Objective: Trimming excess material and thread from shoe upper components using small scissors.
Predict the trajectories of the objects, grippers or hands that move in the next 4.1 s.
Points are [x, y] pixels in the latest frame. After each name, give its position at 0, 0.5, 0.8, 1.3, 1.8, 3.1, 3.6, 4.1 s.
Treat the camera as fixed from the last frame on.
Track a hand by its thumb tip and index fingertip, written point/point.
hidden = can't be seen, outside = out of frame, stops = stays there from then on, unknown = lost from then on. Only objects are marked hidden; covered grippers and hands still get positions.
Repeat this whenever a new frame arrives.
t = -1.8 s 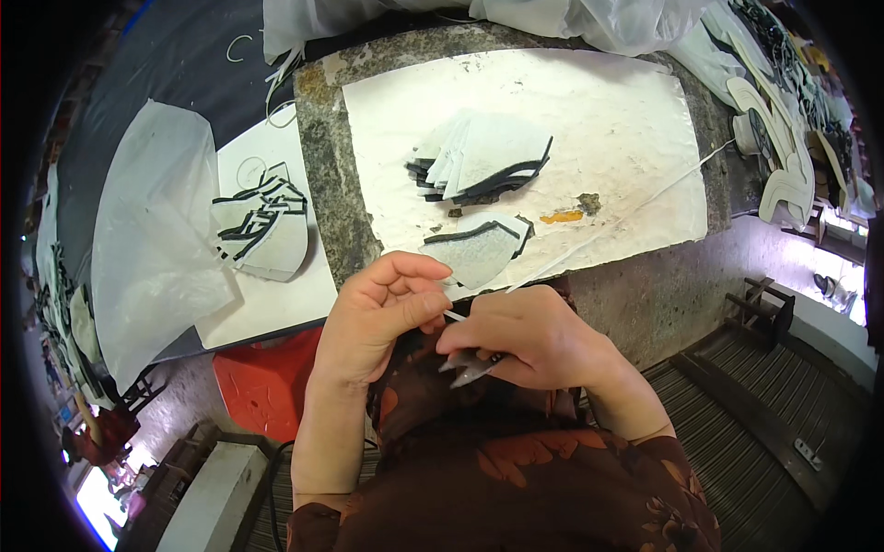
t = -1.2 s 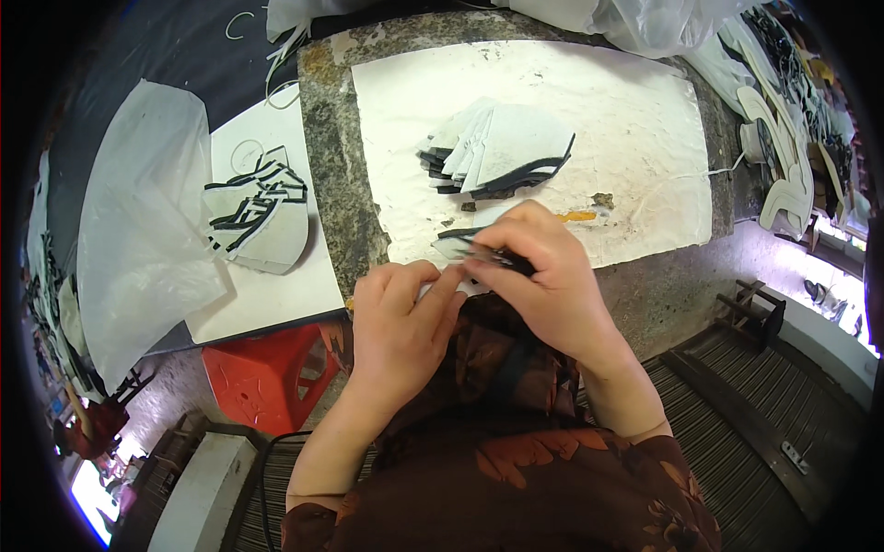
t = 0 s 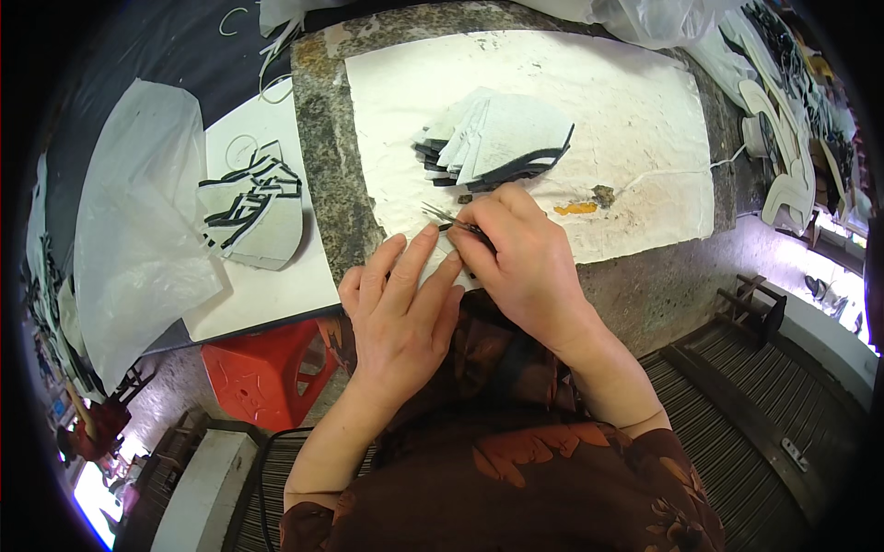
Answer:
small black thread scissors: [464, 226] [492, 217] [496, 218] [494, 221] [521, 212] [527, 209] [533, 216] [547, 205]
pale shoe upper piece with black edge: [445, 254] [463, 254] [464, 251] [469, 253] [483, 247] [480, 243] [485, 243] [493, 246]
thin white tape strip: [633, 182] [615, 165] [609, 158] [607, 157] [624, 155] [639, 148] [643, 153] [646, 145]
left hand: [447, 290]/[451, 258] [448, 287]/[450, 256] [450, 285]/[448, 246] [459, 282]/[452, 238] [460, 277]/[458, 237] [462, 282]/[495, 231] [466, 279]/[500, 230] [455, 274]/[458, 212]
right hand: [461, 234]/[470, 226] [481, 220]/[492, 215] [491, 223]/[498, 217] [492, 227]/[499, 220] [514, 220]/[522, 213] [525, 212]/[529, 203] [526, 216]/[532, 211] [529, 220]/[531, 200]

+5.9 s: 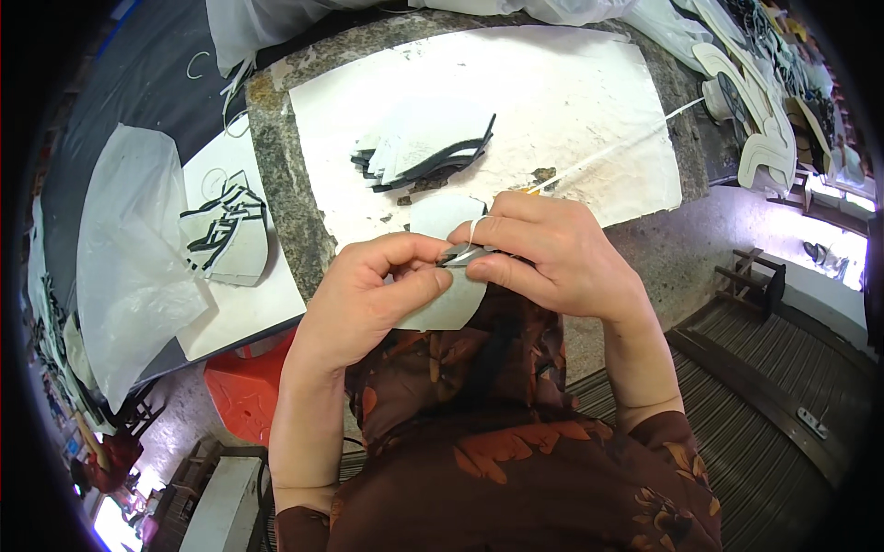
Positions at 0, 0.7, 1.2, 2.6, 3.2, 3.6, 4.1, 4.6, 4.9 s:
small black thread scissors: [470, 253] [500, 238] [508, 229] [455, 303] [460, 343] [494, 307] [519, 230] [542, 222] [517, 240]
pale shoe upper piece with black edge: [442, 298] [448, 298] [444, 286] [228, 251] stops
smaller pale shoe upper piece with black edge: [442, 215] [442, 215] [442, 215] [442, 215] [432, 245] [430, 249] [434, 242] [453, 243] [440, 262]
thin white tape strip: [594, 157] [599, 160] [599, 160] [571, 195] [513, 257] [537, 218] [622, 224] [627, 226] [606, 213]
left hand: [446, 275]/[453, 261] [443, 277]/[450, 263] [379, 211]/[427, 259] [413, 268]/[415, 263] [412, 294]/[413, 259] [413, 304]/[419, 274] [453, 299]/[444, 287] [453, 278]/[462, 225] [423, 300]/[426, 257]
right hand: [476, 268]/[467, 238] [475, 263]/[471, 232] [480, 259]/[487, 255] [434, 314]/[418, 288] [440, 364]/[435, 343] [461, 329]/[464, 311] [487, 249]/[493, 253] [509, 236]/[510, 240] [481, 256]/[487, 259]

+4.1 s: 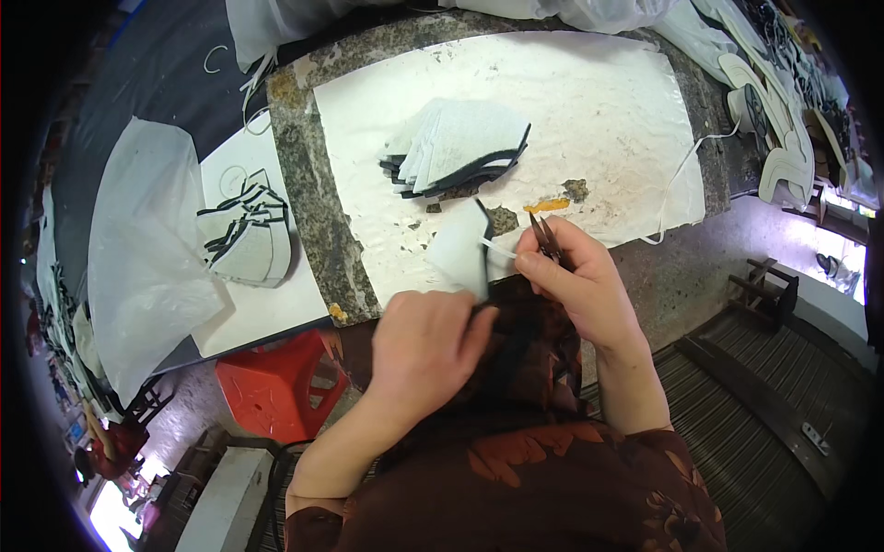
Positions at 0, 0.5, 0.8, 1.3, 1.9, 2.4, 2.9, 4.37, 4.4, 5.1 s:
small black thread scissors: [547, 241] [570, 234] [545, 252] [449, 275] [462, 238] [449, 245] [447, 249] [436, 250] stops
smaller pale shoe upper piece with black edge: [461, 251] [481, 252] [467, 271] [439, 254] [436, 271] [429, 272] stops
thin white tape strip: [649, 240] [654, 242] [634, 229] [564, 190] stops
left hand: [477, 308]/[469, 296] [478, 286]/[489, 234] [447, 307]/[452, 265] [429, 319]/[426, 292] [426, 306]/[431, 287] stops
right hand: [515, 260]/[520, 264] [537, 248]/[537, 251] [509, 267]/[514, 270] [434, 289]/[441, 274] [452, 249]/[466, 249] [444, 255]/[455, 250] stops

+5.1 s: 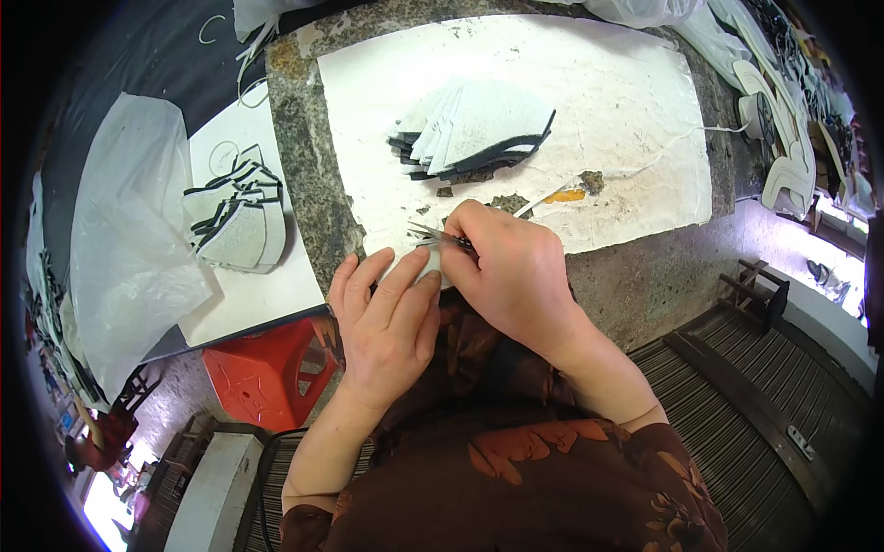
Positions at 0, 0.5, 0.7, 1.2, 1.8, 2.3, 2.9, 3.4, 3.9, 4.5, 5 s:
small black thread scissors: [446, 239] [450, 232] [448, 231] [448, 234] [465, 225] [475, 217] [498, 210] [505, 208] [511, 204] [509, 203] [535, 190]
smaller pale shoe upper piece with black edge: [434, 264] [435, 260] [436, 260] [435, 261] [447, 262] [458, 260] [470, 253] [473, 250] [477, 247] [480, 246] [472, 247]
thin white tape strip: [577, 177] [572, 166] [574, 166] [575, 165] [581, 164] [582, 168] [585, 168] [590, 166] [632, 173] [638, 170] [639, 169]
left hand: [424, 297]/[430, 279] [426, 294]/[427, 279] [426, 293]/[428, 278] [426, 292]/[427, 279] [429, 293]/[434, 274] [428, 292]/[441, 242] [431, 294]/[451, 241] [431, 295]/[452, 240] [434, 295]/[463, 234] [446, 285]/[474, 225] [465, 279]/[452, 224]
right hand: [452, 241]/[461, 237] [454, 236]/[466, 236] [455, 235]/[466, 238] [449, 236]/[460, 237] [455, 234]/[469, 232] [471, 226]/[483, 222] [488, 220]/[502, 217] [489, 215]/[501, 206] [490, 210]/[505, 199] [504, 211]/[512, 197] [527, 197]/[526, 188]

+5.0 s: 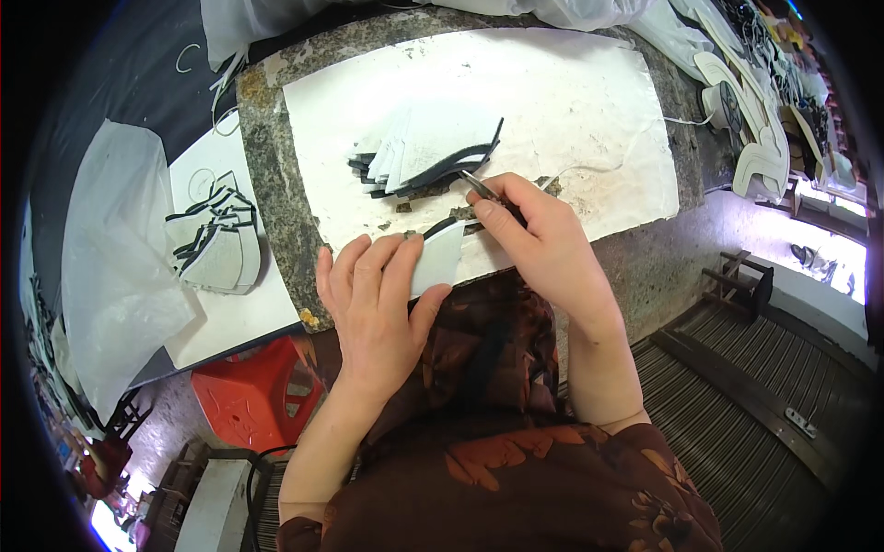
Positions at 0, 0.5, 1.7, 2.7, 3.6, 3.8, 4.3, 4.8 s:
small black thread scissors: [493, 199] [493, 216] [505, 265] [471, 268] [488, 242] [492, 236] [496, 229] [442, 307]
smaller pale shoe upper piece with black edge: [437, 258] [430, 275] [420, 328] [436, 313] [410, 290] [407, 279] [276, 267] [219, 260]
thin white tape strip: [594, 168] [588, 172] [611, 173] [586, 189] [586, 185] [597, 177] [592, 177] [583, 192]
left hand: [433, 290]/[414, 238] [424, 303]/[408, 226] [444, 299]/[442, 293] [453, 288]/[459, 262] [397, 258]/[412, 231] [371, 248]/[381, 221] [266, 265]/[260, 226] [370, 272]/[381, 226]
right hand: [484, 206]/[485, 198] [466, 231]/[469, 244] [491, 284]/[473, 267] [476, 270]/[463, 253] [463, 253]/[448, 240] [451, 273]/[444, 253] [459, 249]/[451, 246] [437, 303]/[417, 293]

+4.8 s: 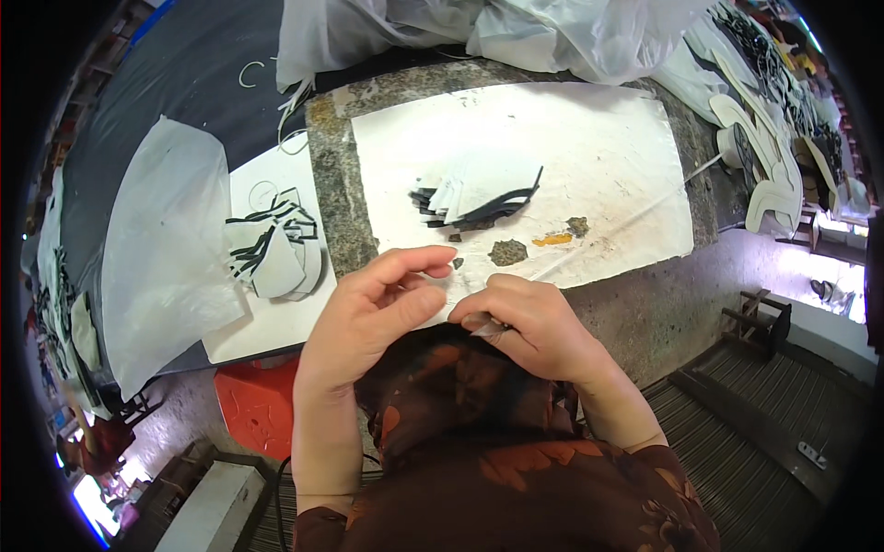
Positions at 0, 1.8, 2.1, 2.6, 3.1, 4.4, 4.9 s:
small black thread scissors: [483, 326] [547, 169] [522, 163] [544, 205] [555, 221] [551, 245] [557, 244]
fanned stack of shoe upper pieces: [477, 188] [473, 204] [465, 215] [469, 259] [474, 273] stops
thin white tape strip: [608, 232] [617, 147] [615, 157] [632, 193] [631, 202] [639, 209] [640, 210]
left hand: [427, 290]/[437, 252] [413, 243]/[401, 213] [447, 264]/[428, 215] [451, 315]/[406, 208] [461, 326]/[463, 227] [446, 325]/[441, 254] [440, 319]/[470, 286]
right hand: [479, 323]/[464, 312] [526, 163]/[503, 168] [500, 169]/[485, 178] [520, 214]/[494, 212] [531, 231]/[512, 230] [533, 251]/[519, 242] [536, 250]/[521, 250]

